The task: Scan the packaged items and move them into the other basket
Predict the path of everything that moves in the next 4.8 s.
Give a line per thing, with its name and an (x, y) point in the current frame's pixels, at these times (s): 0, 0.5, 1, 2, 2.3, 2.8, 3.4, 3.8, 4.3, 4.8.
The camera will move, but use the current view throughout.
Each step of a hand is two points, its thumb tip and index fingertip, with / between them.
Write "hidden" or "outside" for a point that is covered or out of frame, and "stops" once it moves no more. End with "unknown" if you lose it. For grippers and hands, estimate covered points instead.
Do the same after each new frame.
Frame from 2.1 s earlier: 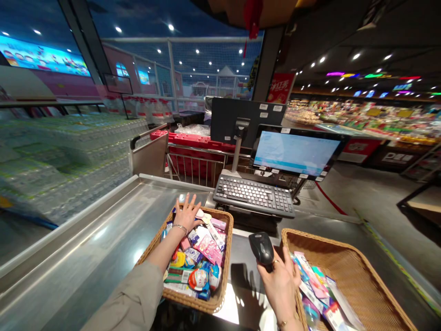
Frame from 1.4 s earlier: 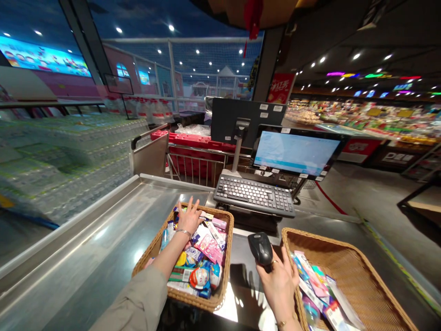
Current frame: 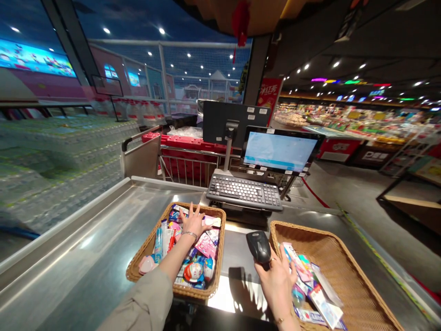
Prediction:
black barcode scanner: (258, 246) (259, 249) (257, 248) (251, 247) (250, 247) (250, 248) (250, 248) (250, 248) (260, 249) (273, 254)
white and pale yellow packet: (212, 222) (211, 222) (211, 222) (224, 220) (228, 221) (231, 222) (232, 222) (232, 222) (238, 222) (249, 225)
left hand: (211, 224)/(205, 216) (211, 225)/(208, 220) (209, 227)/(207, 219) (219, 225)/(218, 217) (224, 226)/(222, 218) (227, 228)/(225, 219) (227, 227)/(225, 220) (228, 226)/(226, 220) (232, 227)/(231, 220) (246, 231)/(244, 222)
right hand: (260, 261)/(261, 250) (260, 264)/(262, 251) (259, 263)/(260, 250) (255, 264)/(253, 250) (255, 264)/(253, 250) (255, 265)/(253, 251) (255, 265)/(252, 251) (255, 266)/(252, 254) (263, 266)/(261, 253) (277, 271)/(276, 258)

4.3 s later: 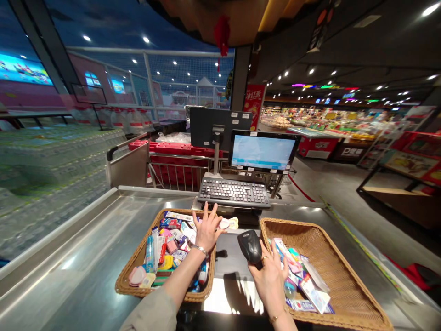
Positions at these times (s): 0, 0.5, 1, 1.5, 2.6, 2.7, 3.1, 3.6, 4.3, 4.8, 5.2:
black barcode scanner: (250, 246) (262, 249) (277, 254) (297, 263) (318, 272) (312, 268) (283, 252) (257, 246) (242, 241) stops
white and pale yellow packet: (229, 223) (240, 225) (254, 230) (271, 240) (283, 270) stops
left hand: (223, 227)/(222, 221) (236, 230)/(235, 221) (252, 234)/(250, 224) (266, 240)/(267, 230) (284, 248)/(288, 234) (281, 247)/(283, 232) (257, 244)/(257, 227) (226, 239)/(226, 225) (196, 231)/(201, 222) (195, 234)/(199, 226) (198, 233)/(199, 227)
right hand: (253, 262)/(252, 250) (266, 265)/(265, 252) (277, 266)/(283, 255) (296, 274)/(302, 264) (316, 283)/(320, 278) (311, 279)/(315, 274) (284, 264)/(289, 255) (258, 258)/(261, 248) (243, 253)/(245, 245) stops

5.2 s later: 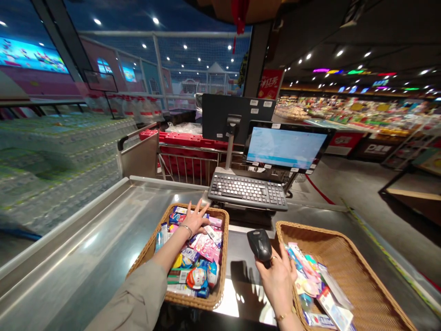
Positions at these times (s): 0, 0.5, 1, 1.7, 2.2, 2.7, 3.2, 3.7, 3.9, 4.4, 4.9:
black barcode scanner: (259, 246) (260, 248) (256, 249) (261, 254) (256, 257) (254, 259) (253, 260) (253, 261) (252, 260) (257, 258) (267, 260)
long white and purple box: (212, 234) (211, 235) (210, 233) (232, 232) (233, 231) (234, 230) (235, 229) (237, 229) (237, 228) (240, 227) (249, 229)
left hand: (208, 232)/(209, 225) (209, 232)/(206, 226) (205, 230)/(204, 223) (221, 229)/(218, 225) (224, 230)/(220, 228) (225, 230)/(220, 229) (227, 231)/(222, 229) (228, 230)/(223, 228) (228, 230)/(223, 229) (231, 229)/(225, 228) (238, 229)/(234, 228)
right hand: (260, 259)/(261, 250) (260, 262)/(262, 253) (258, 266)/(259, 255) (265, 273)/(264, 258) (260, 276)/(257, 263) (258, 276)/(255, 263) (258, 278)/(255, 263) (259, 279)/(254, 265) (259, 280)/(254, 265) (263, 277)/(259, 262) (273, 280)/(270, 264)

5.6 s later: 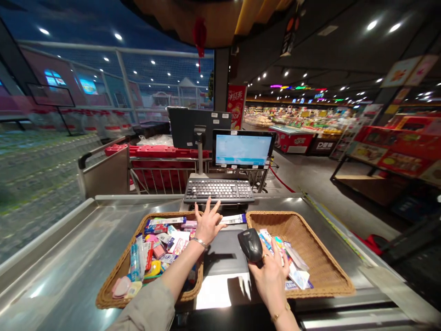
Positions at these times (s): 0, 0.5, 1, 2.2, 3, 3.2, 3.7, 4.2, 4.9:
black barcode scanner: (250, 245) (261, 246) (273, 248) (295, 254) (300, 256) (294, 253) (269, 244) (245, 243) (229, 241)
long white and purple box: (233, 220) (242, 221) (253, 225) (264, 241) (267, 253) stops
left hand: (225, 223)/(220, 222) (234, 223)/(230, 220) (242, 222)/(241, 220) (255, 231)/(256, 227) (259, 227)/(268, 219) (255, 227)/(261, 217) (235, 231)/(238, 218) (208, 237)/(210, 223) (186, 253)/(188, 237)
right hand: (253, 259)/(253, 247) (263, 259)/(265, 245) (274, 259)/(279, 248) (295, 266)/(297, 260) (298, 267)/(302, 261) (293, 264)/(297, 257) (270, 255)/(274, 247) (247, 254)/(247, 246) (231, 254)/(232, 245)

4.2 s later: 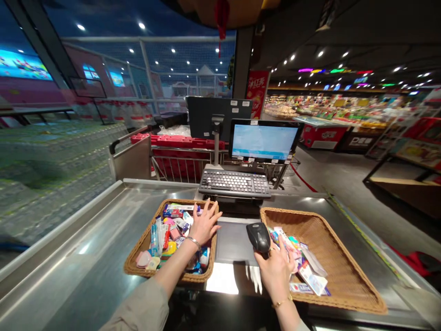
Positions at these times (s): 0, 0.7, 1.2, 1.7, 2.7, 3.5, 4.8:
black barcode scanner: (258, 237) (242, 234) stops
flat pink packet: (200, 232) (200, 232) (200, 232) (200, 234) (203, 216) (213, 216) (219, 217)
left hand: (221, 226)/(223, 213) (199, 238)/(202, 224) (199, 245)/(203, 227) (199, 242)/(202, 225) (202, 223)/(200, 208) (212, 224)/(211, 209) (219, 226)/(216, 210)
right hand: (260, 249)/(261, 241) (243, 246)/(244, 237) (243, 245)/(245, 237) (244, 245)/(245, 238) (244, 246)/(245, 236) (244, 246)/(244, 235) (243, 246)/(242, 237)

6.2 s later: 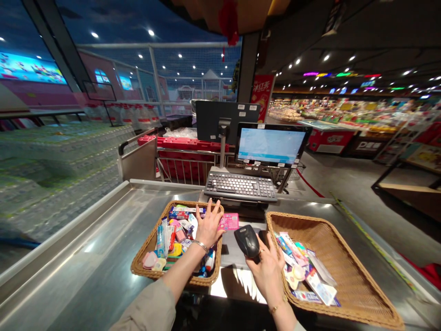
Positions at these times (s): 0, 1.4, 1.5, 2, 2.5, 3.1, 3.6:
black barcode scanner: (247, 242) (279, 247) (282, 248) (296, 252) (310, 259) (321, 263) (327, 267)
flat pink packet: (228, 222) (256, 224) (258, 224) (271, 228) (282, 234) (290, 240) (296, 242)
left hand: (226, 229)/(224, 213) (251, 230)/(253, 213) (253, 230)/(255, 213) (263, 233)/(269, 216) (271, 230)/(281, 221) (279, 234)/(292, 228) (286, 234)/(302, 229)
right hand: (250, 255)/(248, 245) (281, 261)/(284, 248) (284, 261)/(286, 248) (295, 263)/(302, 253) (308, 270)/(316, 260) (318, 276)/(326, 266) (323, 278)/(330, 269)

